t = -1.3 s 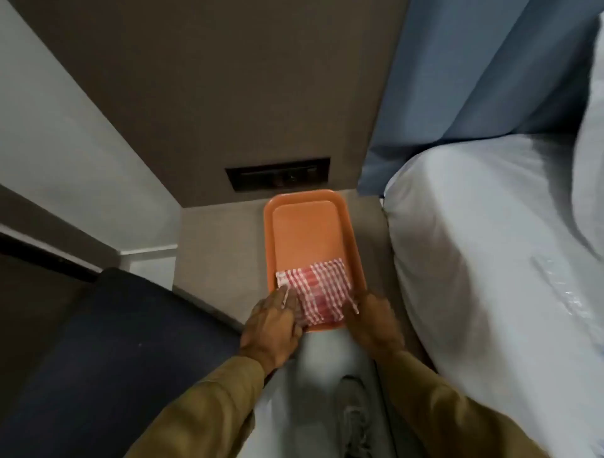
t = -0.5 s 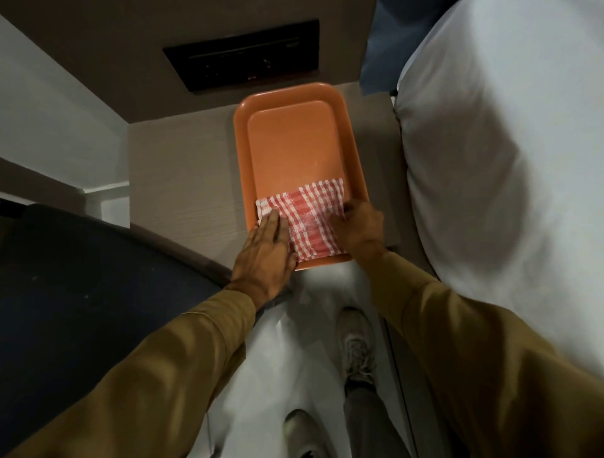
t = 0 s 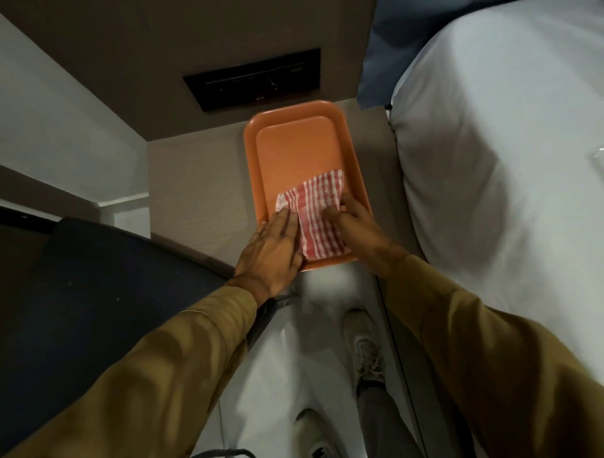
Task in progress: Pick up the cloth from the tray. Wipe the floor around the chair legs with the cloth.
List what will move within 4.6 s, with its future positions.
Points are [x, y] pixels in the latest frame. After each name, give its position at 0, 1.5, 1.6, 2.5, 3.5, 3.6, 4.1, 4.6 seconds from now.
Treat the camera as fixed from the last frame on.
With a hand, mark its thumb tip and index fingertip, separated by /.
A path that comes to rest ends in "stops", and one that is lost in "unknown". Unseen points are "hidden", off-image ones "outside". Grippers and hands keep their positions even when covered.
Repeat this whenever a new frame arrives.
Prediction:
red and white checked cloth: [314, 212] outside outside outside outside outside outside outside
left hand: [302, 246]/[291, 206] outside/[197, 434] outside/[198, 437] outside/[203, 421] outside/[205, 425] outside/[206, 424] outside/[209, 426] outside/[210, 424]
right hand: [323, 208]/[324, 197] outside outside outside outside outside outside outside

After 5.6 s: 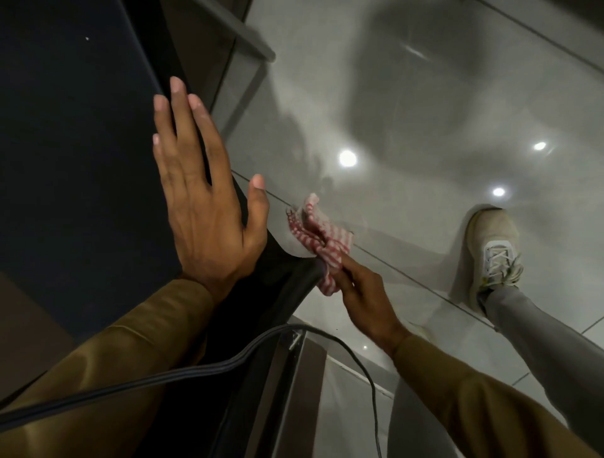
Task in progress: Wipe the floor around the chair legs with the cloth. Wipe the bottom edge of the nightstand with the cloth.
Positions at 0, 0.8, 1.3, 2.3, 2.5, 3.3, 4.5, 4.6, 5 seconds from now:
red and white checked cloth: [321, 239] [325, 236] [313, 243] outside outside outside outside outside outside
left hand: [249, 165]/[186, 105] [249, 172]/[188, 105] [257, 172]/[194, 103] outside outside outside outside outside outside
right hand: [334, 268]/[324, 253] [338, 259]/[328, 244] [340, 269]/[321, 257] outside outside outside [219, 8]/outside [224, 6]/[226, 3] outside

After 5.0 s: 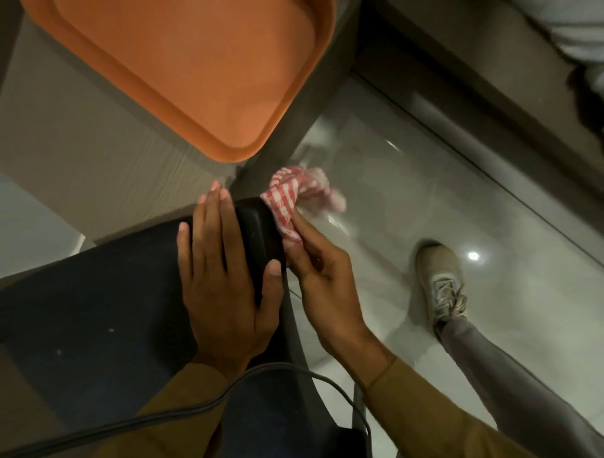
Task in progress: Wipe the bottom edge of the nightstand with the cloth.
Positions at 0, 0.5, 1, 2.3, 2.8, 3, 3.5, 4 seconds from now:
red and white checked cloth: [296, 192] [303, 193] [287, 183] [300, 183] [283, 186] [295, 187] [288, 187] [399, 216]
left hand: [268, 250]/[221, 197] [268, 252]/[220, 199] [266, 253]/[222, 196] [271, 250]/[220, 198] [273, 249]/[221, 194] [276, 251]/[220, 199] [276, 249]/[223, 195] [316, 184]/[258, 151]
right hand: [291, 237]/[288, 205] [305, 210]/[298, 203] [299, 218]/[292, 195] [304, 203]/[291, 173] [291, 226]/[283, 188] [302, 212]/[291, 184] [293, 214]/[281, 191] [443, 141]/[366, 157]

